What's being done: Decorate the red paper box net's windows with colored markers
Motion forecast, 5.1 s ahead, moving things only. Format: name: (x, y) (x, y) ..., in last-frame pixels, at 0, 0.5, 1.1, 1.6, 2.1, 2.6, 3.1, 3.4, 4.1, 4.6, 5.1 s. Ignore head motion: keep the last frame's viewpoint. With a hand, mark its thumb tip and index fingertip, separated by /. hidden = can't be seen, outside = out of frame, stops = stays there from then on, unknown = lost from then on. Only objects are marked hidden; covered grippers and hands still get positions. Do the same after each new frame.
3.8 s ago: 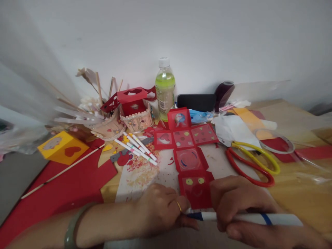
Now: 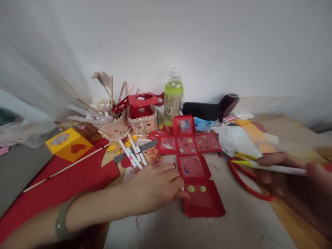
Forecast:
yellow-tipped marker with pink band: hidden (223, 158) (220, 166) (221, 168) (221, 169) (221, 170) (220, 169) (221, 170) (225, 171) (237, 164) (235, 162)
left hand: (189, 194)/(174, 189) (184, 186)/(181, 175) (182, 187)/(181, 176) stops

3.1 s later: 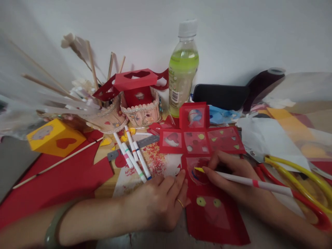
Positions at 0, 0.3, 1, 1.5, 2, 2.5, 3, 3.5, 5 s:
yellow-tipped marker with pink band: (244, 181) (244, 181) (251, 184) (274, 178) (271, 174) (247, 170) (254, 169) (263, 161) (242, 190)
right hand: (207, 168)/(213, 177) (205, 168)/(214, 178) (207, 171)/(217, 180) (218, 160)/(234, 172) (220, 162)/(233, 171) (205, 160)/(218, 167) (212, 158)/(223, 165) (218, 150)/(235, 162) (204, 178)/(214, 188)

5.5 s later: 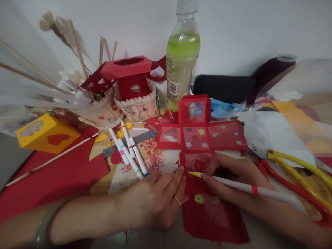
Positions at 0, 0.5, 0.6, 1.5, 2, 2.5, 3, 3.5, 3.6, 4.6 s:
yellow-tipped marker with pink band: (243, 187) (243, 186) (244, 186) (248, 187) (250, 190) (248, 189) (251, 190) (282, 158) (284, 154) (257, 164)
right hand: (202, 175)/(213, 184) (203, 173)/(212, 184) (204, 174)/(213, 184) (206, 174)/(214, 184) (205, 177)/(216, 186) (206, 178)/(218, 186) (207, 179)/(221, 187) (230, 143)/(243, 154) (231, 138)/(244, 150) (219, 153)/(231, 162)

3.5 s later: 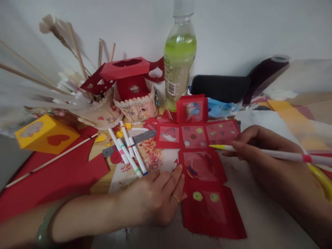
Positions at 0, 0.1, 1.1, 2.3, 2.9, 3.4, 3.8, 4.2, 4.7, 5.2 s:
yellow-tipped marker with pink band: (275, 154) (277, 150) (253, 161) (260, 164) (261, 165) (263, 164) (264, 164) (263, 164) (255, 164) (253, 163)
right hand: (226, 141)/(239, 152) (228, 137)/(240, 148) (216, 151)/(227, 159) (222, 152)/(237, 161) (222, 153)/(238, 161) (223, 152)/(240, 162) (225, 153)/(241, 162) (225, 153)/(240, 161) (218, 152)/(229, 160) (218, 153)/(230, 161)

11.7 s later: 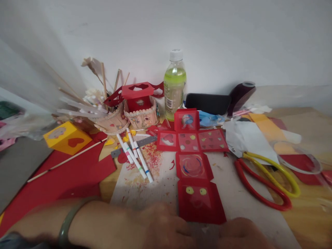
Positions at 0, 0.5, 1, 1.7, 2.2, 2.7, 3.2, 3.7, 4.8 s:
yellow-tipped marker with pink band: hidden hidden (303, 160) (232, 174) (227, 174) (231, 157) (226, 155) (225, 154) (237, 160)
red paper box net with windows: (191, 160) (191, 160) (191, 160) (191, 161) (187, 159) (188, 145) (189, 145) (189, 145) (190, 164)
left hand: outside outside outside/(190, 238) (166, 152)/(178, 152) (170, 155)/(180, 155) (176, 150)/(172, 150) (176, 148)/(173, 148) (175, 148)/(174, 148) (174, 163)/(174, 164)

